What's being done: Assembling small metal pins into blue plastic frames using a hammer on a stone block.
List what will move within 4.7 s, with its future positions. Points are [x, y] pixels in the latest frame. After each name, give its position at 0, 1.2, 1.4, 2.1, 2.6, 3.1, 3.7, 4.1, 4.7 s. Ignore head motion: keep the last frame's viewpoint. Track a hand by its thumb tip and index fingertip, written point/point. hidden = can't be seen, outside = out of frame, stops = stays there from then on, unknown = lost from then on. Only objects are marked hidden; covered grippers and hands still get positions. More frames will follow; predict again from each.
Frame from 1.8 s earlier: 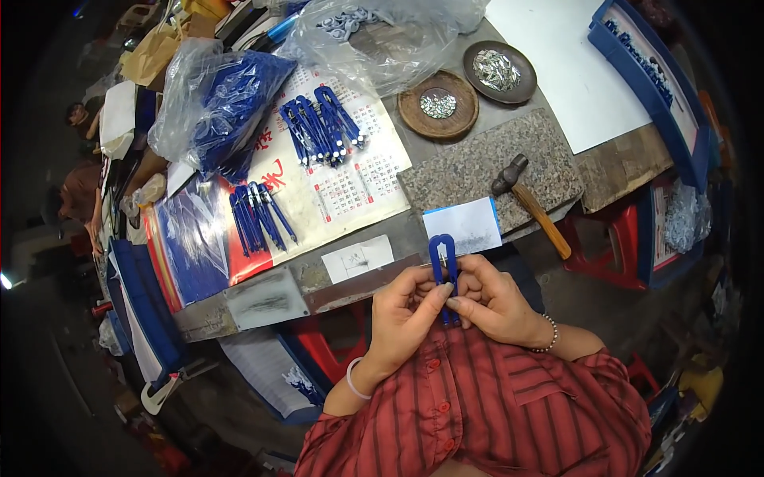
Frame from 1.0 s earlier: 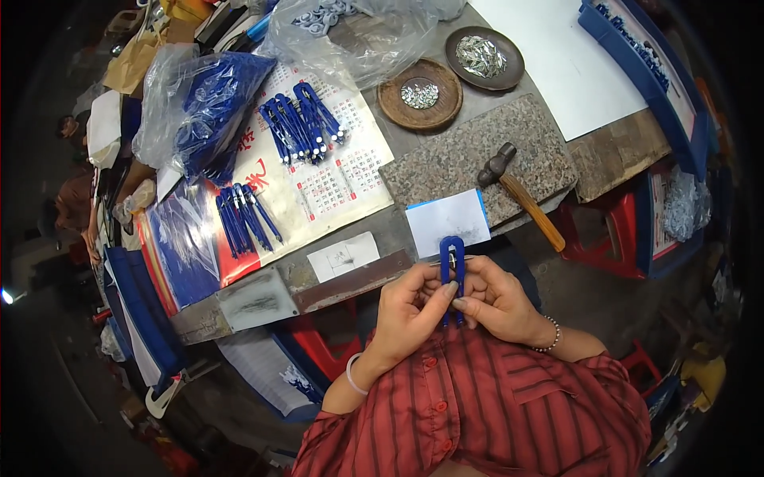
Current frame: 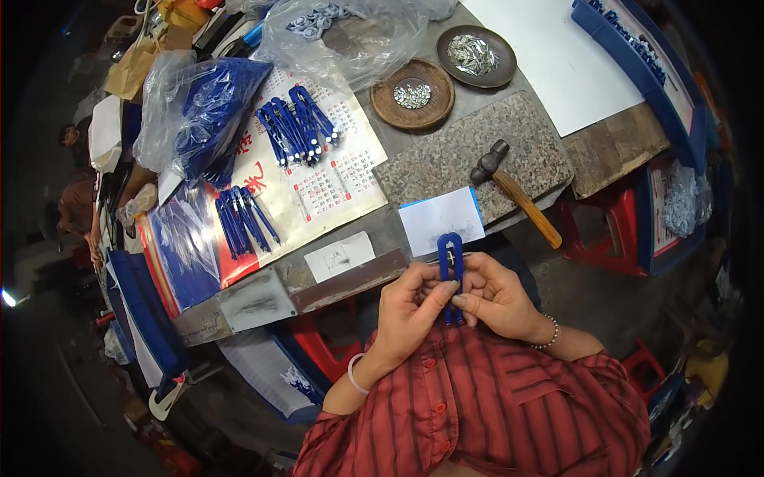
left hand: [452, 286]/[451, 276] [457, 270]/[459, 266] [458, 268]/[460, 265] [462, 265]/[465, 264] [461, 264]/[464, 263] [461, 265]/[462, 265] stops
right hand: [456, 298]/[449, 267] [466, 288]/[464, 265] [468, 287]/[469, 267] [469, 289]/[478, 279] [467, 289]/[476, 281] [467, 291]/[477, 282] [466, 290]/[475, 283] [464, 289]/[473, 283] [491, 145]/[491, 135]

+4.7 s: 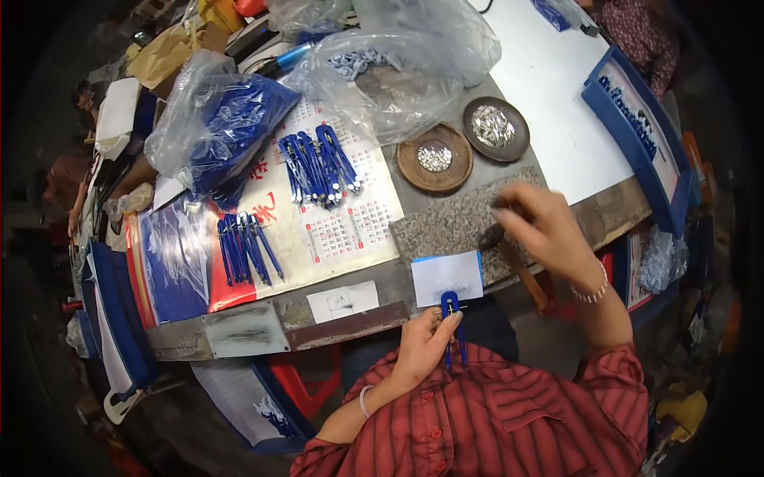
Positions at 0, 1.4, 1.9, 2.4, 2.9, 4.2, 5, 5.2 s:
right hand: [503, 217]/[503, 208] [494, 234]/[497, 224] [486, 269]/[473, 265] [491, 267]/[482, 266] [491, 264]/[480, 269] [459, 301]/[458, 290] [485, 296]/[482, 273] [535, 282]/[531, 249]

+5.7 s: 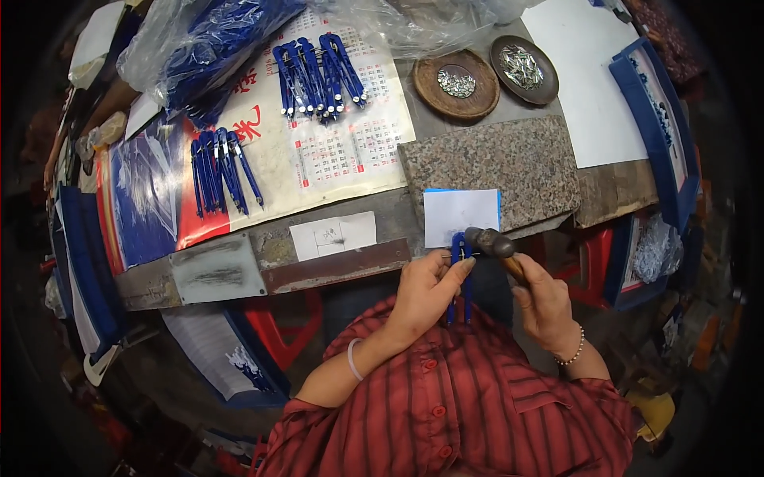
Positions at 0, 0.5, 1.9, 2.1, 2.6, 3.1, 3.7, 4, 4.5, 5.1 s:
blue plastic U-shaped frame: [462, 273] [461, 272] [460, 306] [432, 297] [396, 268] [374, 294] [388, 273] [383, 263] [333, 245] [196, 173]
hammer with wooden handle: [511, 262] [518, 263] [537, 208] stops
left hand: [469, 261]/[457, 278] [468, 257]/[459, 272] [470, 292]/[462, 295] [439, 284]/[440, 280] [397, 292]/[400, 268] [356, 256]/[367, 252] [385, 284]/[388, 256] [379, 286]/[380, 262] [330, 260]/[332, 244] [214, 176]/[212, 177]
right hand: [516, 290]/[519, 254] [519, 291]/[520, 251] [469, 264]/[462, 238] [453, 257]/[446, 219] [411, 304]/[411, 294] [398, 321]/[398, 311] [405, 305]/[404, 297] [394, 299]/[394, 291] [376, 289]/[369, 275] [371, 303]/[366, 292]

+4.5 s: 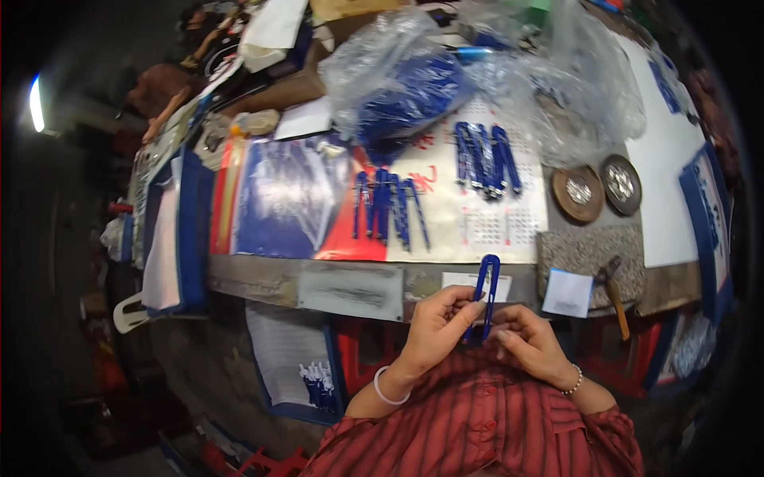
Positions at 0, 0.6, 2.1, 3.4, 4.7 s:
blue plastic U-shaped frame: [485, 293] [357, 200] stops
blue plastic U-shaped frame: hidden hidden [438, 137] [542, 295] [554, 334]
left hand: [475, 305]/[476, 294] [370, 208]/[364, 208] [451, 145]/[440, 131] [547, 300]/[544, 285] [553, 338]/[555, 333]
right hand: [500, 334]/[494, 323] [491, 345]/[486, 336] [513, 347]/[510, 336] [539, 319]/[541, 293] [551, 351]/[551, 349]

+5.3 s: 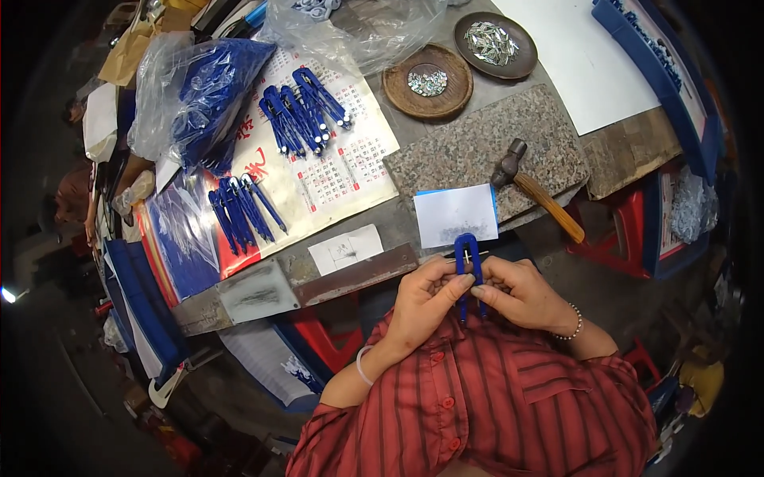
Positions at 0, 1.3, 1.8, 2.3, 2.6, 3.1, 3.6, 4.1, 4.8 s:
left hand: [468, 280]/[472, 271] [477, 265]/[481, 262] [480, 262]/[484, 258] [482, 256]/[484, 259] [480, 255]/[484, 259] [479, 254]/[482, 258] [477, 256]/[479, 262] stops
right hand: [476, 292]/[484, 286] [485, 281]/[498, 280] [486, 281]/[501, 280] [486, 280]/[502, 277] [486, 278]/[501, 276] [485, 277]/[500, 275] [480, 278]/[494, 278] [481, 280]/[494, 278] [523, 235]/[525, 224]

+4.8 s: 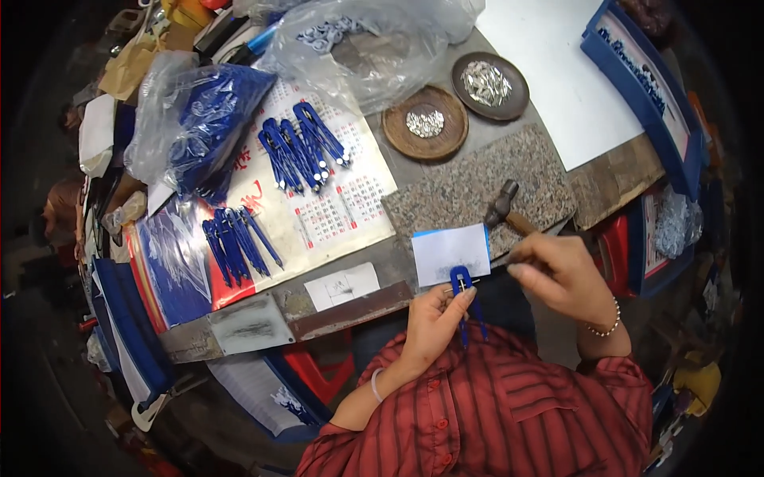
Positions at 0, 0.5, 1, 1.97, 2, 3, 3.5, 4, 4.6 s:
right hand: [515, 271]/[517, 260] [445, 111]/[440, 105] [442, 107]/[439, 100] [462, 132]/[468, 140] [468, 145]/[474, 154] [474, 274]/[478, 265] [469, 277]/[467, 265] [472, 277]/[470, 260] [551, 248]/[546, 213]

